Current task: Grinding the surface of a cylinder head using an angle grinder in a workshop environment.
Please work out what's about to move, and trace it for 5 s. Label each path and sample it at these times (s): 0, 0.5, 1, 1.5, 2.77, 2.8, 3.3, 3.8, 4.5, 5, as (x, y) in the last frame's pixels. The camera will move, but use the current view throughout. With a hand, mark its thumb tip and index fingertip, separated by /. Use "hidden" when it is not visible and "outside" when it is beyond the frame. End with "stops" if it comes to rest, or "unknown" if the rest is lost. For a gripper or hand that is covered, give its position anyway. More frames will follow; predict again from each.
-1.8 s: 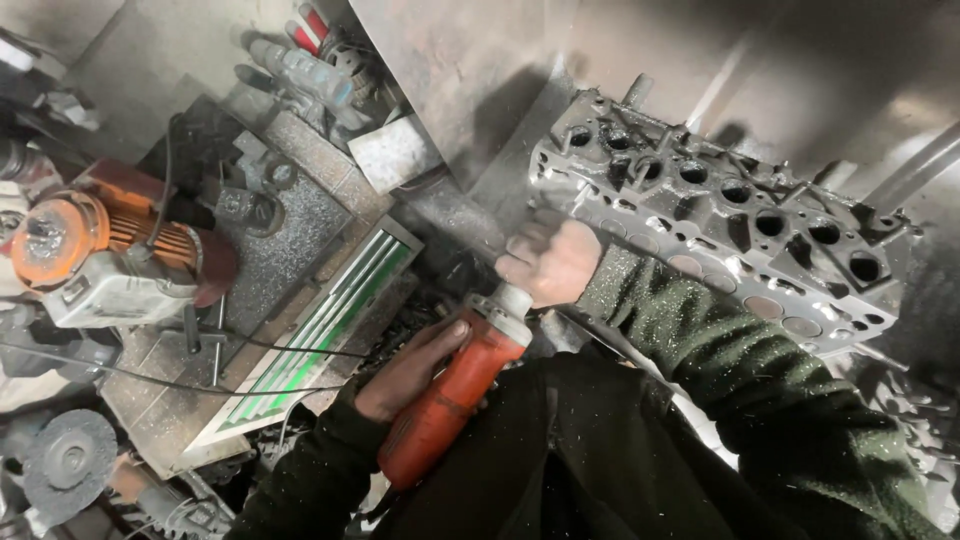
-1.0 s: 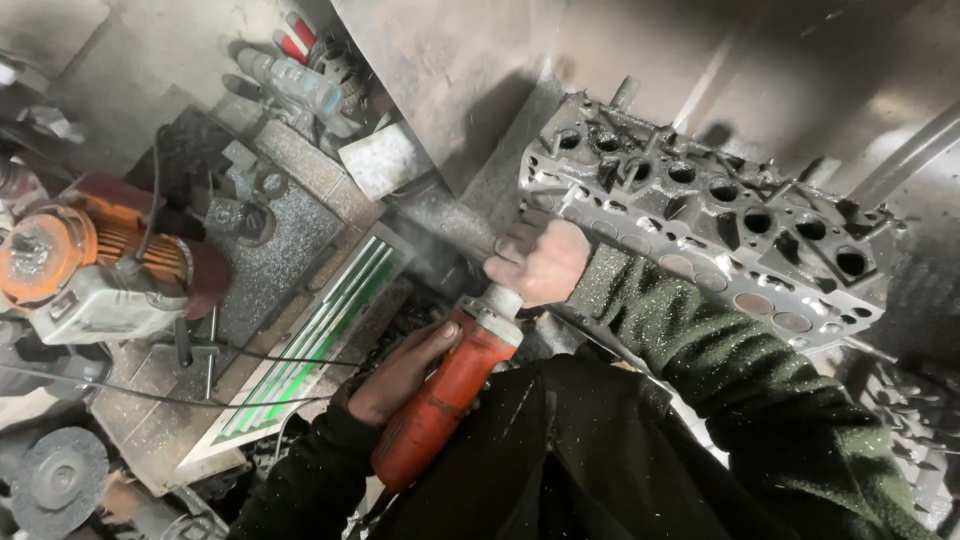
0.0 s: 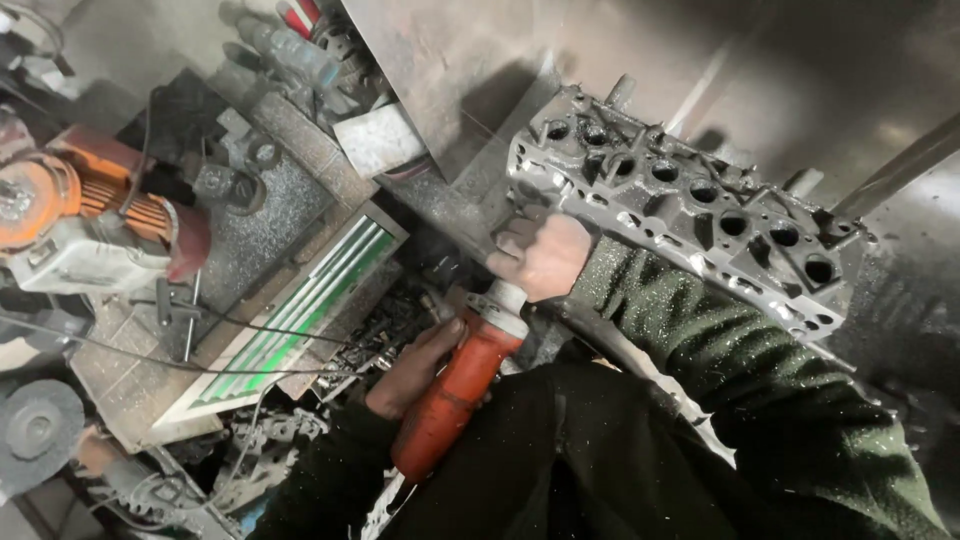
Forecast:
orange straight grinder: (477, 360) (495, 375) (503, 376) (487, 364) (515, 388) (515, 388) (519, 387) (502, 394) (480, 383) (469, 375)
left hand: (502, 316)/(485, 326) (485, 349)/(489, 386) (487, 348)/(513, 357) (465, 331)/(491, 339) (493, 362)/(518, 371) (491, 361)/(518, 374) (507, 369)/(518, 355) (485, 362)/(507, 354) (465, 348)/(492, 354) (459, 338)/(478, 336)
right hand: (507, 269)/(510, 261) (511, 276)/(518, 275) (510, 274)/(513, 272) (503, 254)/(510, 258) (521, 295)/(496, 279) (521, 293)/(499, 280) (518, 288)/(505, 279) (510, 301)/(518, 286) (500, 293)/(514, 285) (498, 283)/(510, 273)

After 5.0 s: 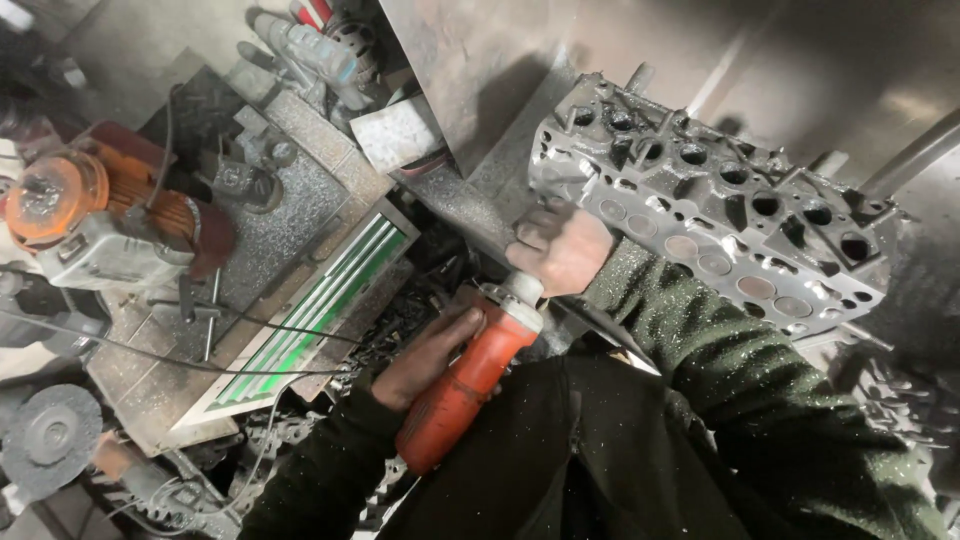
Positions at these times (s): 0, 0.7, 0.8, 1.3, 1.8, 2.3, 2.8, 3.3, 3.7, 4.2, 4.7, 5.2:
orange straight grinder: (486, 355) (482, 344) (482, 347) (480, 336) (475, 335) (474, 331) (472, 330) (470, 324) (467, 323) (463, 320) (500, 347) (534, 375)
left hand: (476, 318)/(494, 318) (472, 306)/(502, 319) (470, 304)/(492, 329) (476, 305)/(499, 320) (472, 303)/(489, 321) (460, 293)/(476, 317) (468, 300)/(482, 326) (464, 290)/(485, 311) (463, 289)/(486, 309) (458, 286)/(473, 316) (501, 313)/(504, 316) (523, 329)/(542, 337)
right hand: (514, 263)/(526, 254) (508, 250)/(523, 245) (506, 250)/(524, 246) (508, 248)/(527, 240) (511, 247)/(519, 234) (506, 237)/(521, 233) (516, 233)/(520, 233) (509, 249)/(525, 235) (502, 247)/(519, 228) (503, 239)/(515, 225) (526, 252)/(530, 244) (570, 294)/(555, 271)

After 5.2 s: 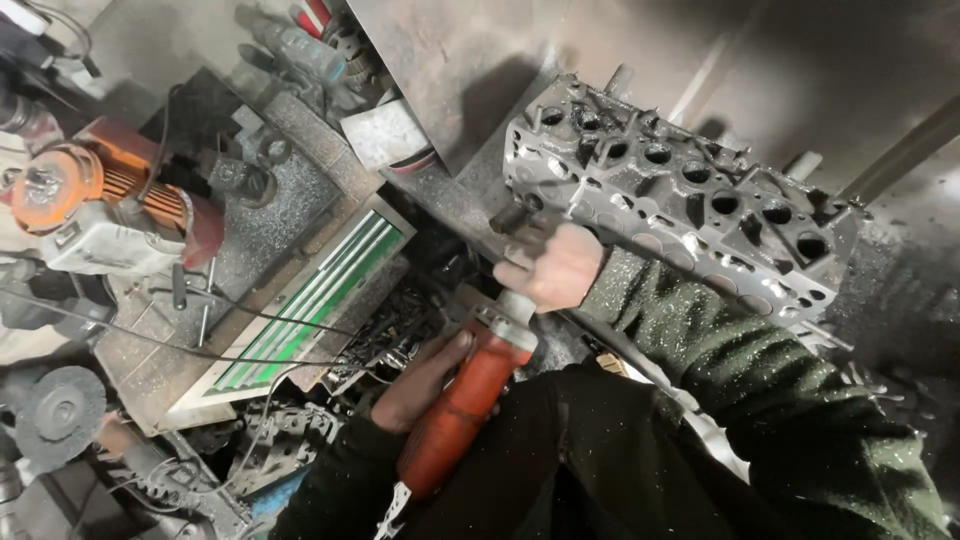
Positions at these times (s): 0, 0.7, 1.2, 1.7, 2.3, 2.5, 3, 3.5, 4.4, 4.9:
orange straight grinder: (483, 374) (464, 350) (455, 348) (476, 363) (487, 367) (489, 369) (491, 372) (492, 376) (489, 371) (478, 363)
left hand: (468, 329)/(494, 336) (480, 309)/(485, 301) (454, 303)/(478, 309) (498, 319)/(494, 323) (472, 328)/(493, 329) (470, 328)/(495, 337) (489, 333)/(496, 328) (492, 339)/(514, 353) (473, 330)/(504, 338) (477, 318)/(500, 320)
right hand: (522, 294)/(514, 270) (509, 268)/(516, 253) (503, 271)/(513, 250) (515, 275)/(524, 261) (523, 282)/(519, 259) (519, 281)/(523, 263) (517, 283)/(517, 263) (536, 303)/(515, 263) (509, 277)/(507, 259) (516, 273)/(510, 259)

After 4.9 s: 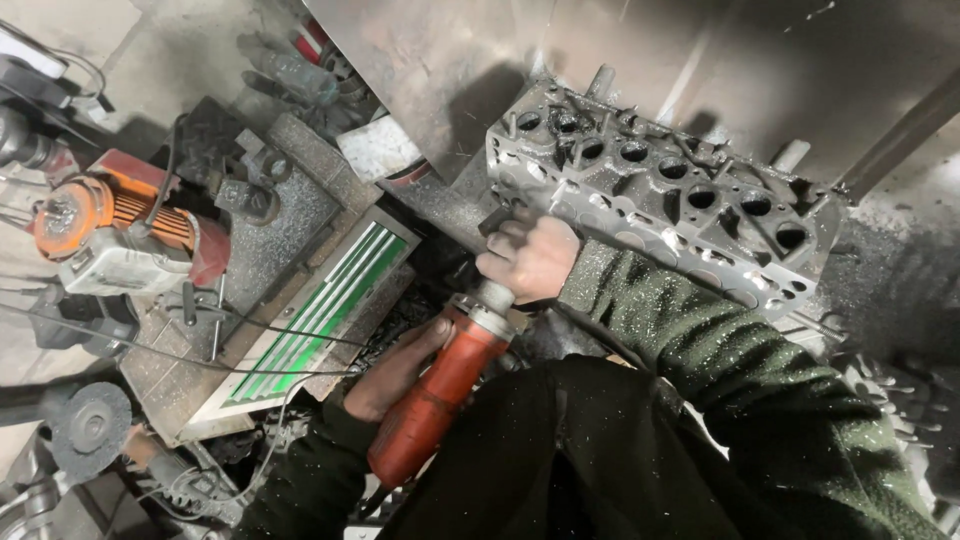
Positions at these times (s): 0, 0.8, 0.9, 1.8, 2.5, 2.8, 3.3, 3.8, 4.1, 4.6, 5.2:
orange straight grinder: (461, 363) (462, 358) (458, 361) (464, 353) (464, 359) (464, 363) (473, 365) (484, 364) (491, 371) (507, 375) (500, 370)
left hand: (455, 318)/(483, 321) (455, 313)/(483, 323) (457, 310)/(485, 319) (458, 319)/(485, 315) (453, 321)/(478, 320) (471, 325)/(482, 324) (453, 330)/(487, 348) (460, 331)/(489, 352) (466, 337)/(503, 366) (475, 346)/(512, 350) (474, 344)/(504, 348)
right hand: (497, 275)/(494, 261) (492, 275)/(498, 258) (496, 281)/(498, 261) (509, 269)/(517, 258) (495, 270)/(501, 261) (503, 277)/(508, 266) (504, 277)/(509, 268) (495, 265)/(495, 260) (502, 269)/(494, 264) (510, 275)/(505, 266) (506, 285)/(495, 269)

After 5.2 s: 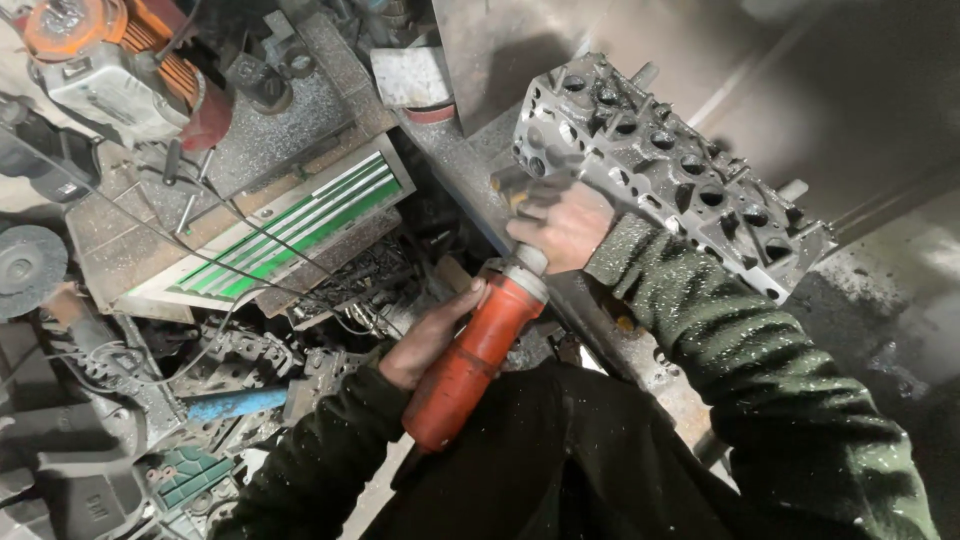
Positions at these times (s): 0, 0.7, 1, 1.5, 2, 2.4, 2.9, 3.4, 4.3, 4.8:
orange straight grinder: (495, 327) (489, 322) (488, 318) (487, 317) (488, 318) (473, 327) (480, 325) (494, 343) (490, 321) (497, 322)
left hand: (485, 293)/(504, 307) (486, 284)/(503, 302) (488, 278)/(502, 296) (491, 281)/(508, 290) (486, 284)/(503, 300) (477, 296)/(496, 301) (486, 293)/(507, 300) (488, 304)/(509, 316) (498, 287)/(503, 314) (501, 280)/(494, 313)
right hand: (516, 246)/(510, 228) (520, 240)/(519, 226) (526, 230)/(514, 215) (528, 235)/(540, 228) (531, 235)/(544, 228) (527, 257)/(537, 246) (531, 253)/(549, 244) (542, 255)/(548, 248) (556, 259)/(555, 241) (566, 270)/(566, 246)

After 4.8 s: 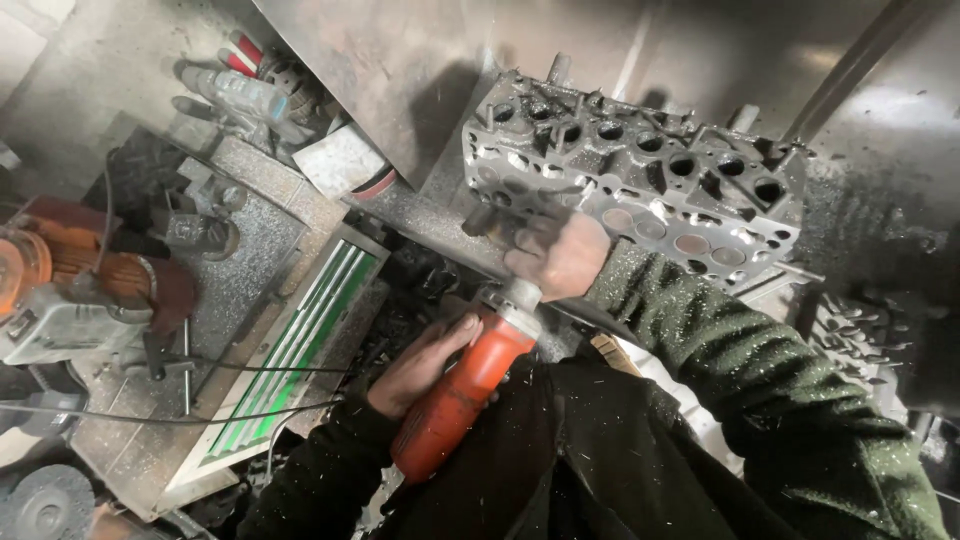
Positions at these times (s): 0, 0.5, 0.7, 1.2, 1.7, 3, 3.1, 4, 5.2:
orange straight grinder: (486, 360) (483, 356) (488, 362) (508, 368) (518, 379) (494, 364) (490, 363) (500, 370) (504, 369)
left hand: (472, 321)/(479, 353) (464, 310)/(461, 342) (479, 320)/(480, 351) (512, 337)/(526, 357) (511, 350)/(516, 343) (485, 323)/(497, 352) (483, 320)/(491, 352) (492, 332)/(503, 365) (502, 326)/(498, 333)
right hand: (529, 286)/(524, 263) (511, 263)/(515, 251) (526, 271)/(521, 256) (527, 276)/(523, 259) (538, 279)/(532, 272) (521, 282)/(511, 258) (516, 276)/(514, 256) (522, 289)/(522, 264) (504, 275)/(511, 264)

